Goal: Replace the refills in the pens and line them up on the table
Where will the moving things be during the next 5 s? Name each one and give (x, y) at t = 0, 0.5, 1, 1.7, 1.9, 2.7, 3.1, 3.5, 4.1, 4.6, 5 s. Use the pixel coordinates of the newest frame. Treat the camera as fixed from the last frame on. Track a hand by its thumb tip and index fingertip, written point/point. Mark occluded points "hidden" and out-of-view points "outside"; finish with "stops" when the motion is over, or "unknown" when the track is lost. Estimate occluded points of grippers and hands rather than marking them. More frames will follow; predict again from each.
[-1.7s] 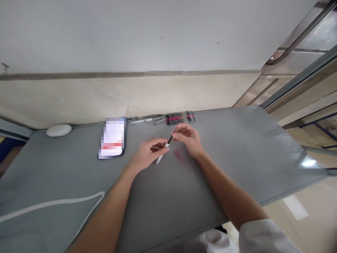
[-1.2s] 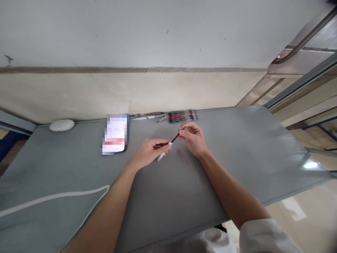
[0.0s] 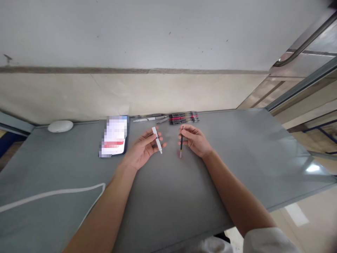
black ink refill: (182, 141) (179, 138) (181, 136) (179, 138) (180, 137) (181, 139) (181, 137) (181, 138) (181, 139) (175, 133) (172, 134)
right hand: (183, 132)/(182, 129) (180, 131)/(183, 129) (183, 128)/(184, 126) (183, 128)/(181, 127) (184, 129)/(182, 127) (183, 130)/(181, 128) (184, 129)/(183, 127) (183, 130)/(183, 128) (183, 129)/(182, 127) (177, 124)/(174, 121) (176, 125)/(172, 123)

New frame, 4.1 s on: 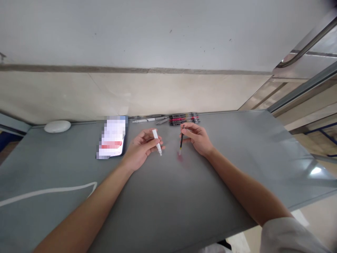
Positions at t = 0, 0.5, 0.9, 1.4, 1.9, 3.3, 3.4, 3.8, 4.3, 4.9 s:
black ink refill: (181, 141) (175, 135) (172, 136) (175, 138) (178, 138) (179, 138) (179, 138) (179, 138) (178, 137) (178, 129)
left hand: (160, 140)/(157, 132) (158, 139)/(155, 131) (157, 138)/(155, 130) (157, 138)/(157, 127) (157, 138)/(155, 130) (163, 134)/(162, 126) (163, 134)/(162, 126) (163, 135)/(161, 127) (164, 135)/(162, 128) (166, 139)/(168, 132)
right hand: (183, 131)/(183, 129) (178, 125)/(174, 122) (176, 127)/(173, 125) (177, 129)/(173, 126) (180, 129)/(178, 127) (180, 129)/(180, 126) (180, 128)/(180, 126) (180, 128)/(180, 126) (180, 128)/(181, 127) (185, 118)/(187, 118)

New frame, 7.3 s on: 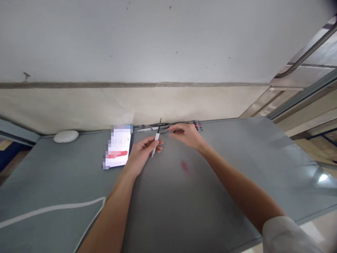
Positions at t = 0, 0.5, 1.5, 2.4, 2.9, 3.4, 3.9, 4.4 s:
white pen barrel: (155, 145) (151, 143) (155, 144) (163, 146) (158, 150) (159, 153) stops
black ink refill: (158, 132) (152, 130) (155, 131) (169, 134) (168, 141) (170, 144) stops
grey pen grip section with metal tip: (164, 131) (167, 132) (171, 133) (184, 141) (185, 136) (191, 133) (191, 133) (188, 133)
left hand: (159, 141)/(161, 139) (154, 138)/(156, 137) (158, 141)/(159, 137) (170, 142)/(173, 137) (168, 147)/(171, 145) (169, 150)/(172, 149) (170, 150)/(173, 149) (172, 150)/(175, 149)
right hand: (172, 134)/(169, 131) (166, 130)/(162, 132) (172, 131)/(171, 126) (185, 136)/(185, 132) (187, 133)/(190, 130) (195, 129)/(198, 128) (192, 130)/(196, 129) (189, 132)/(193, 129)

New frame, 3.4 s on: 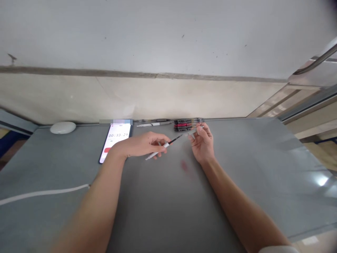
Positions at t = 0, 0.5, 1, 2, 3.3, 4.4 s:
white pen barrel: (157, 151) (159, 152) (160, 150) (166, 148) (174, 149) (167, 148)
black ink refill: (170, 143) (172, 143) (172, 143) (178, 141) (185, 141) hidden
grey pen grip section with metal tip: (194, 131) (194, 131) (190, 132) (185, 135) (191, 136) (182, 134)
left hand: (168, 149)/(171, 148) (170, 150)/(172, 148) (172, 149)/(174, 148) (177, 147)/(174, 152) (183, 147)/(177, 155) (177, 145)/(173, 154)
right hand: (198, 128)/(202, 127) (194, 129)/(199, 127) (191, 131)/(196, 128) (187, 133)/(191, 132) (194, 132)/(197, 131) (185, 128)/(189, 127)

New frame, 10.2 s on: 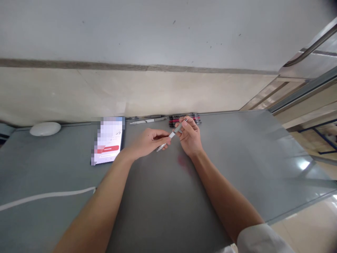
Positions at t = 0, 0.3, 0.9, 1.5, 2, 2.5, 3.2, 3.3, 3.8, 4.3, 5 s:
left hand: (171, 139)/(171, 145) (174, 143)/(173, 154) (171, 140)/(169, 146) (172, 143)/(172, 147) (173, 142)/(171, 152) (172, 141)/(172, 143) (173, 142)/(172, 147) (173, 142)/(172, 143) (172, 142)/(172, 147) (172, 142)/(172, 152) (172, 140)/(170, 148)

